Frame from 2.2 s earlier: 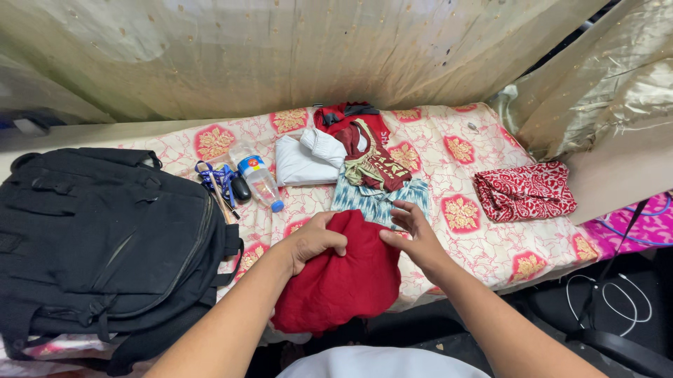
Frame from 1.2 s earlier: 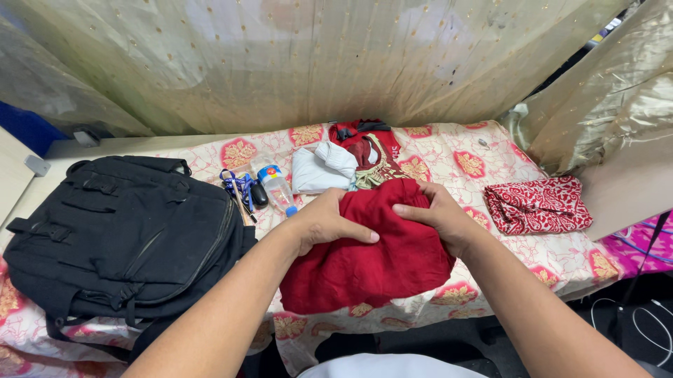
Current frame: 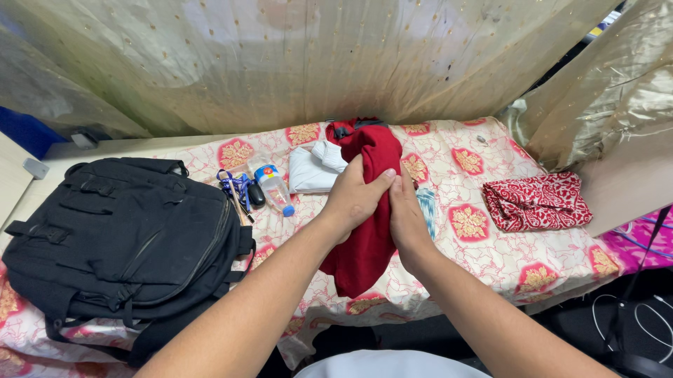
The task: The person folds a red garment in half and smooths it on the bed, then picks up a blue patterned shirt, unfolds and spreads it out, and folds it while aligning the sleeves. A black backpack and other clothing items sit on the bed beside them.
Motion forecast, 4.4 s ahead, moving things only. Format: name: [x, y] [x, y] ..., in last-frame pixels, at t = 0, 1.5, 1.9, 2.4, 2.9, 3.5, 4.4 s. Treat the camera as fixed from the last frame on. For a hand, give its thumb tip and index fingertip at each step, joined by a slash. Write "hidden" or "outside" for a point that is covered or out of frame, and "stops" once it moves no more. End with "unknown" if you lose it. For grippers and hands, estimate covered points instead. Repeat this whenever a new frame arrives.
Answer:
plain red garment: [368, 226] [404, 201] [409, 200] [409, 203] stops
left hand: [392, 171]/[382, 158] [377, 249]/[431, 212] [391, 212]/[417, 181] [404, 236]/[435, 206] [437, 266]/[452, 210] [404, 250]/[451, 219] [422, 237]/[451, 209]
right hand: [398, 178]/[392, 160] [416, 211]/[414, 197] [434, 188]/[400, 181] [436, 195]/[409, 175] [449, 264]/[449, 217] [414, 249]/[432, 205] [421, 210]/[421, 185]

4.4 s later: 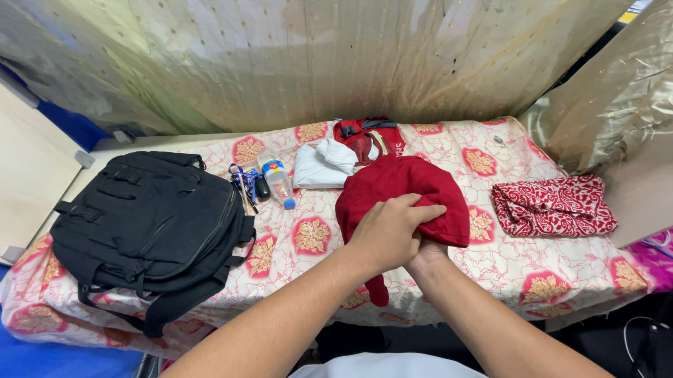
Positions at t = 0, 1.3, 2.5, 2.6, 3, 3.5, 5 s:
plain red garment: [403, 200] [393, 220] [333, 207] [345, 205] [352, 187] [358, 190] [392, 203]
left hand: [413, 234]/[444, 207] [348, 201]/[342, 192] [335, 193]/[279, 153] [328, 187]/[281, 175] [329, 175]/[340, 183] [338, 176]/[346, 163] [373, 198]/[355, 186]
right hand: [423, 209]/[426, 184] [391, 201]/[375, 185] unknown

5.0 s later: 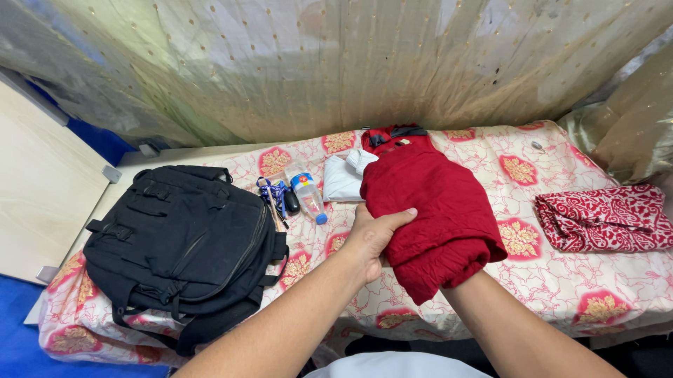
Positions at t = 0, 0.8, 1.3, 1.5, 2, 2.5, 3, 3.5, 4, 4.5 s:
plain red garment: [431, 217] [437, 205] hidden hidden hidden [209, 225] [201, 224] [212, 227] [210, 231] [229, 228]
black backpack: [182, 244] [182, 244] [182, 244] [182, 244] [182, 244] [185, 245] [184, 246] [179, 248] [178, 245] [151, 251]
left hand: [411, 214]/[388, 199] [411, 218]/[393, 215] [352, 216]/[340, 216] [337, 231]/[318, 221] [275, 279]/[269, 229] [265, 267]/[278, 231] [260, 261]/[276, 253] [249, 252]/[258, 236] [211, 219]/[209, 203] [165, 210]/[166, 197]

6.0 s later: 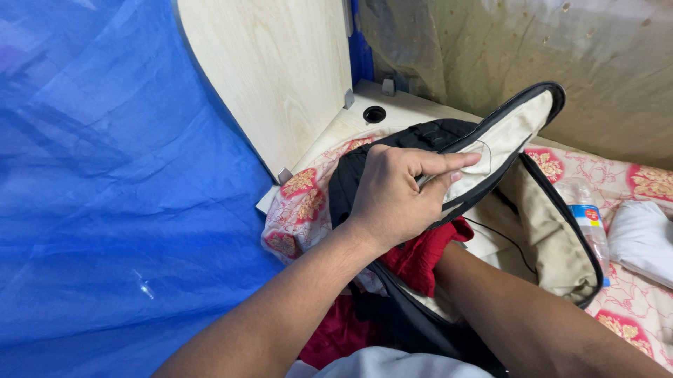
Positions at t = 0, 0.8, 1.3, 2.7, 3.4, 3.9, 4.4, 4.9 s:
plain red garment: [423, 252] [440, 258] [440, 272] hidden hidden hidden hidden hidden
black backpack: [457, 226] [440, 239] [425, 238] [433, 230] stops
left hand: [455, 173]/[474, 156] [436, 175]/[447, 158] [459, 199]/[467, 184] [518, 302]/[519, 259] [491, 310]/[484, 263] [485, 309]/[475, 264] [480, 308]/[472, 265] [493, 291]/[482, 258]
right hand: [426, 173]/[422, 160] [488, 221]/[447, 220] [510, 249]/[486, 253] outside [654, 371]/[667, 331] outside outside outside

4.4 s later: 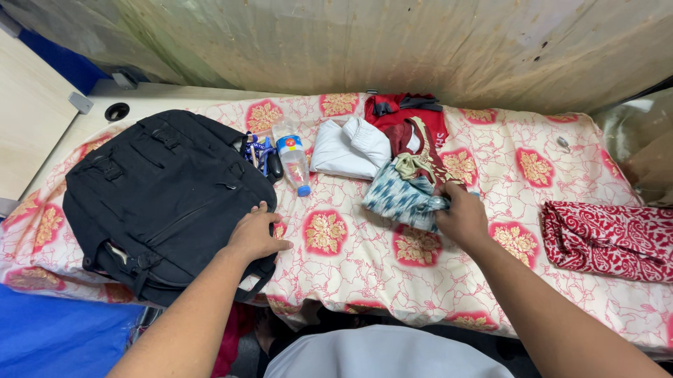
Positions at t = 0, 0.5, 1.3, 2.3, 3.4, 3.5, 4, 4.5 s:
blue patterned shirt: [405, 200] [421, 175] [394, 190] [386, 219] [365, 263] [365, 261] [347, 236] [333, 184]
left hand: [288, 249]/[278, 218] [292, 231]/[283, 209] [410, 105]/[410, 101] [398, 127]/[410, 112] [368, 248]/[362, 220] [361, 249]/[358, 222] [343, 216]/[338, 193] [340, 181]/[340, 159]
right hand: [438, 206]/[437, 194] [472, 144]/[475, 137] [465, 145]/[488, 150] [435, 175]/[448, 161] [440, 206]/[435, 197] [435, 209]/[433, 201] [421, 180]/[429, 176] [413, 139]/[422, 148]

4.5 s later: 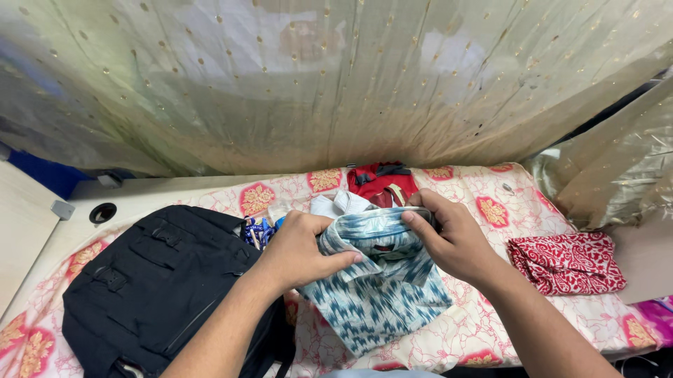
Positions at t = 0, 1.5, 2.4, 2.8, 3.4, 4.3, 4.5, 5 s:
blue patterned shirt: [375, 278] [376, 269] [390, 245] [378, 265] [373, 264] [378, 262] [377, 272] [370, 274]
left hand: [354, 260]/[348, 239] [312, 238]/[312, 234] [322, 239]/[301, 209] [280, 249]/[302, 232] [277, 258]/[294, 232] [302, 256]/[303, 234] [279, 284]/[278, 259] [285, 265]/[305, 246]
right hand: [406, 215]/[413, 219] [444, 235]/[447, 233] [488, 215]/[475, 205] [455, 271]/[448, 240] [464, 259]/[435, 238] [484, 224]/[475, 208] [471, 250]/[459, 217] [468, 250]/[443, 229]

